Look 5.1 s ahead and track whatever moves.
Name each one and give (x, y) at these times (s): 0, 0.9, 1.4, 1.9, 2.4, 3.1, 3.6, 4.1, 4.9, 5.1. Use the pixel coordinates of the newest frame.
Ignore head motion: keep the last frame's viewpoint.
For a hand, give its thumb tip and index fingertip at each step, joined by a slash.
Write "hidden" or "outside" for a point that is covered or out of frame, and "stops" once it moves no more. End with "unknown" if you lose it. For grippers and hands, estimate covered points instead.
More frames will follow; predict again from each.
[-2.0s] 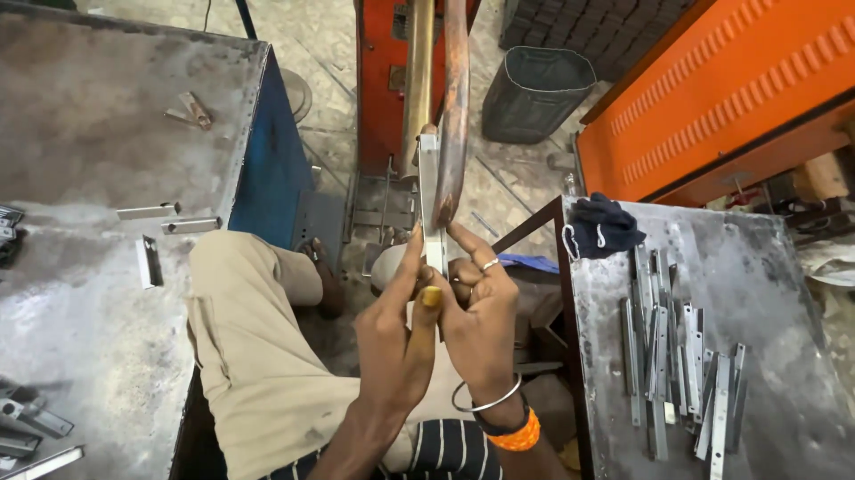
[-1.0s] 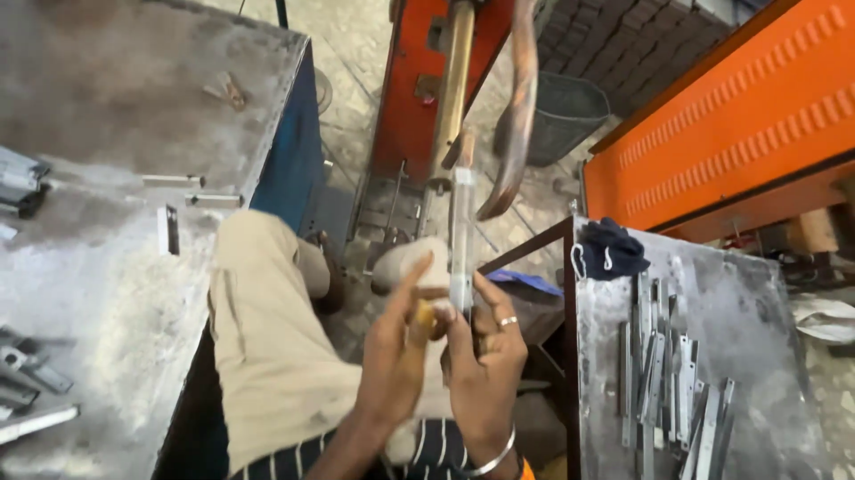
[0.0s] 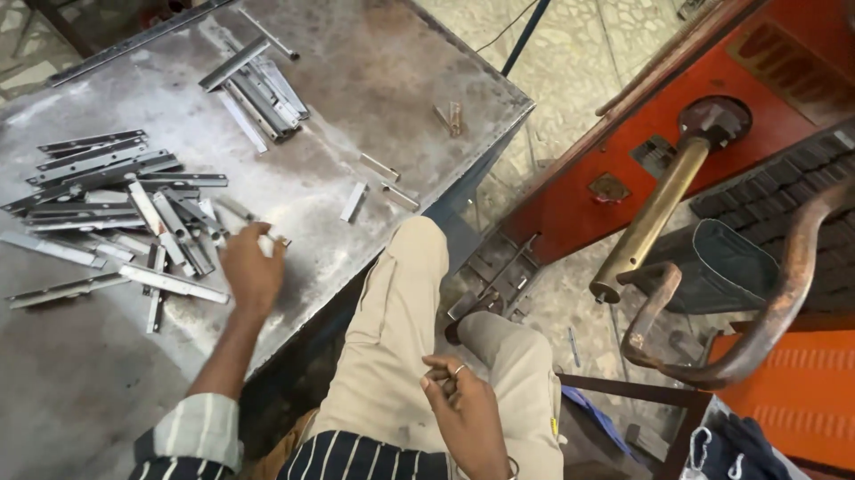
short metal channel: (355, 203) (351, 192) (340, 207) (344, 219) (338, 198) (375, 266) (528, 332) (606, 453) (620, 478) (616, 470)
left hand: (281, 240)/(267, 228) (348, 215)/(339, 210) (327, 215)/(322, 215) (324, 204)/(316, 206) (327, 200)/(320, 201) (363, 261)/(364, 253) (507, 311)/(524, 306) (609, 426)/(621, 435) (621, 450)/(636, 466) (618, 443)/(633, 461)
right hand: (423, 382)/(427, 363) (431, 366)/(430, 363) (429, 352)/(427, 350) (422, 335)/(420, 332) (382, 282)/(379, 284) (397, 262)/(394, 254) (533, 375)/(549, 356) outside outside outside

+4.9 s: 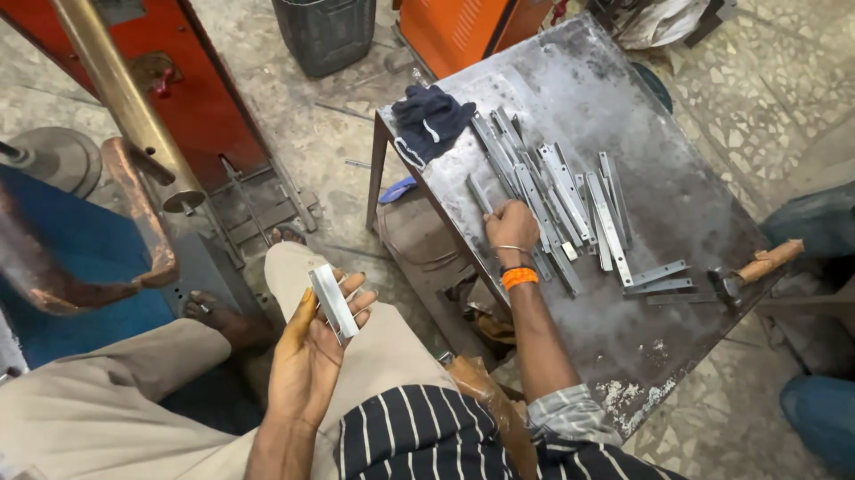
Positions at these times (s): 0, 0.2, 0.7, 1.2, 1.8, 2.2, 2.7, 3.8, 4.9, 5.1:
short metal channel: (334, 301) (325, 303) (289, 312) (175, 371) (148, 363) (151, 359) (122, 365) (133, 355) (154, 351) (155, 346)
long metal channel: (480, 197) (485, 187) (477, 182) (218, 316) (150, 354) (154, 351) (129, 353) (134, 347) (147, 345) (148, 342)
left hand: (302, 293)/(338, 273) (294, 294)/(332, 274) (255, 311)/(291, 285) (150, 379)/(165, 345) (129, 363)/(158, 323) (135, 358)/(159, 325) (107, 371)/(153, 327) (114, 369)/(173, 320) (78, 390)/(154, 314) (92, 370)/(163, 308)
right hand: (485, 217)/(496, 216) (488, 206)/(500, 208) (471, 204)/(491, 191) (238, 357)/(234, 324) (188, 386)/(151, 351) (192, 378)/(167, 350) (180, 392)/(153, 358) (184, 384)/(162, 349) (212, 388)/(202, 345) (205, 383)/(196, 341)

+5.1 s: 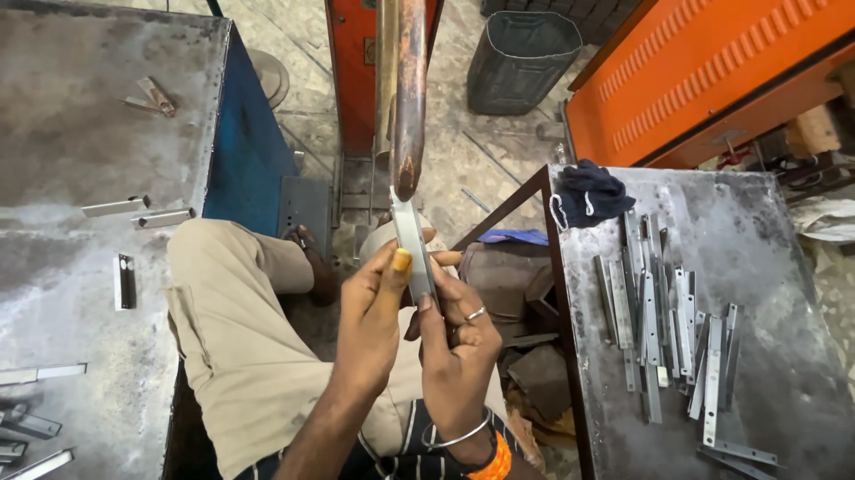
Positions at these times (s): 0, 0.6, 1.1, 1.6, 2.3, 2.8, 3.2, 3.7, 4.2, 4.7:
short metal channel: (413, 256) (418, 257) (408, 182) (413, 188) (295, 288) outside hidden hidden hidden hidden
short metal channel: (124, 281) (124, 281) (124, 281) (124, 281) (124, 281) (124, 281) (124, 281) (150, 271) (339, 279) (413, 280)
long metal channel: (414, 251) (420, 252) (407, 173) (413, 181) (296, 288) outside hidden hidden hidden hidden
left hand: (401, 250)/(434, 233) (403, 242)/(434, 231) (422, 246)/(394, 197) (414, 263)/(396, 214) (285, 275)/(314, 257) (43, 400)/(11, 422) (86, 385)/(59, 390) (151, 279)/(145, 287) (336, 296)/(328, 272) (388, 268)/(408, 263)
right hand: (424, 302)/(431, 268) (429, 295)/(436, 260) (409, 240)/(426, 182) (418, 252)/(427, 211) (326, 330)/(320, 293) (300, 376)/(295, 346) (292, 383)/(285, 355) (312, 347)/(311, 328) (361, 291)/(356, 281) (556, 233)/(547, 235)

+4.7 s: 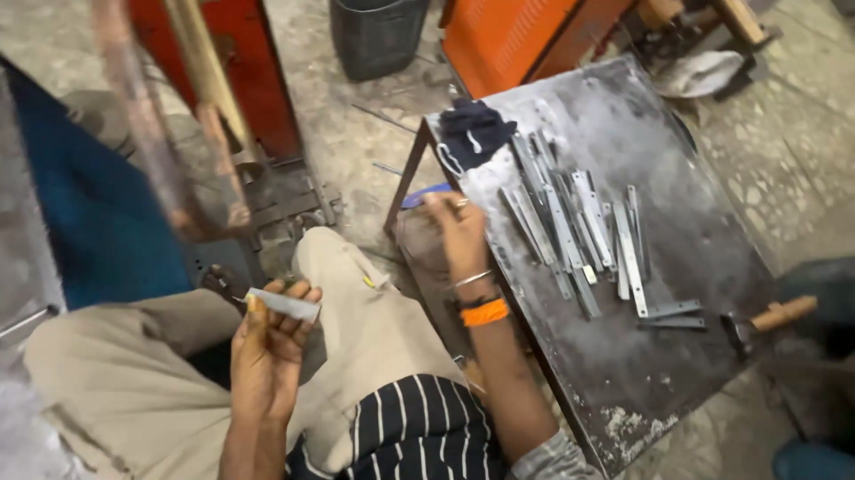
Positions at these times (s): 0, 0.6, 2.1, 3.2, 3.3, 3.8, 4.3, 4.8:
short metal channel: (283, 305) (301, 308) (148, 336) (167, 327) (168, 327) (178, 329) (241, 297) (242, 294)
long metal channel: (518, 227) (511, 209) (145, 330) (167, 320) (168, 320) (178, 322) (243, 291) (243, 289)
left hand: (252, 303)/(279, 287) (282, 300)/(312, 285) (137, 342)/(174, 303) (171, 339)/(201, 300) (169, 339)/(203, 298) (177, 341)/(208, 300) (244, 306)/(278, 275) (227, 293)/(271, 262)
right hand: (430, 197)/(423, 201) (509, 206)/(512, 208) (208, 362)/(200, 337) (232, 349)/(231, 335) (233, 347)/(232, 335) (238, 355)/(239, 341) (290, 339)/(300, 331) (285, 341)/(292, 316)

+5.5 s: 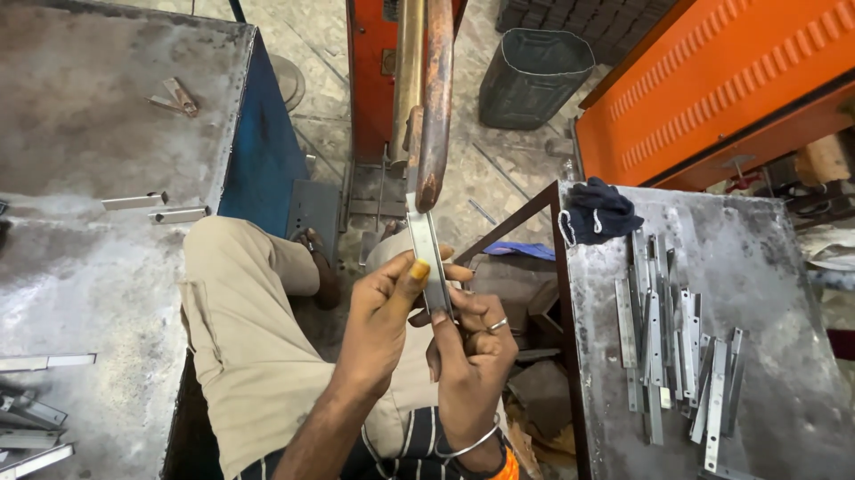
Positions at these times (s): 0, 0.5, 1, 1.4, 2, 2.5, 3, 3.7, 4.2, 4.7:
short metal channel: (427, 264) (427, 263) (431, 269) (428, 223) (426, 201) (426, 232) (188, 297) hidden hidden hidden
short metal channel: (180, 215) (180, 215) (180, 215) (180, 215) (180, 215) (180, 215) (180, 215) (180, 215) (187, 215) (189, 302)
long metal channel: (429, 260) (428, 259) (432, 265) (428, 213) (425, 192) (424, 223) (186, 293) hidden hidden hidden
left hand: (420, 260)/(447, 249) (421, 261)/(449, 256) (425, 261)/(451, 256) (392, 245)/(394, 228) (428, 268)/(415, 223) (406, 281)/(387, 241) (207, 305)/(214, 308) (92, 354)/(85, 349) (213, 239)/(187, 206) (203, 307)/(180, 295)
right hand: (438, 312)/(446, 303) (437, 307)/(447, 306) (438, 310)/(448, 301) (420, 280)/(440, 229) (422, 259)/(437, 213) (421, 301)/(437, 259) (290, 345)/(290, 324) (151, 295)/(156, 294) (191, 235)/(195, 240) (188, 241)/(191, 243)

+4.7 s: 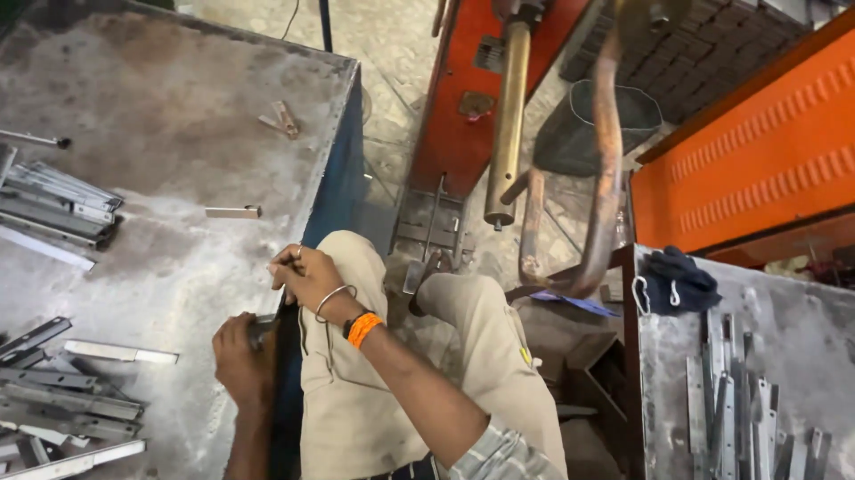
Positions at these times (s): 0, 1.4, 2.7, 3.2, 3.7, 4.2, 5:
short metal channel: (262, 327) (492, 371) (463, 349) (461, 346) (488, 344) (501, 353) (503, 357)
long metal channel: (696, 404) (696, 404) (515, 342) (479, 355) (491, 342) (503, 349) (505, 353)
left hand: (270, 331)/(251, 316) (506, 343)/(514, 345) (458, 342)/(462, 328) (461, 342)/(473, 327) (490, 345)/(505, 331) (502, 359)/(514, 333) (502, 356)/(516, 339)
right hand: (273, 268)/(274, 270) (655, 372)/(660, 366) (545, 381)/(538, 353) (501, 401)/(505, 366) (500, 390)/(500, 365) (510, 396)/(512, 370) (510, 408)/(516, 368)

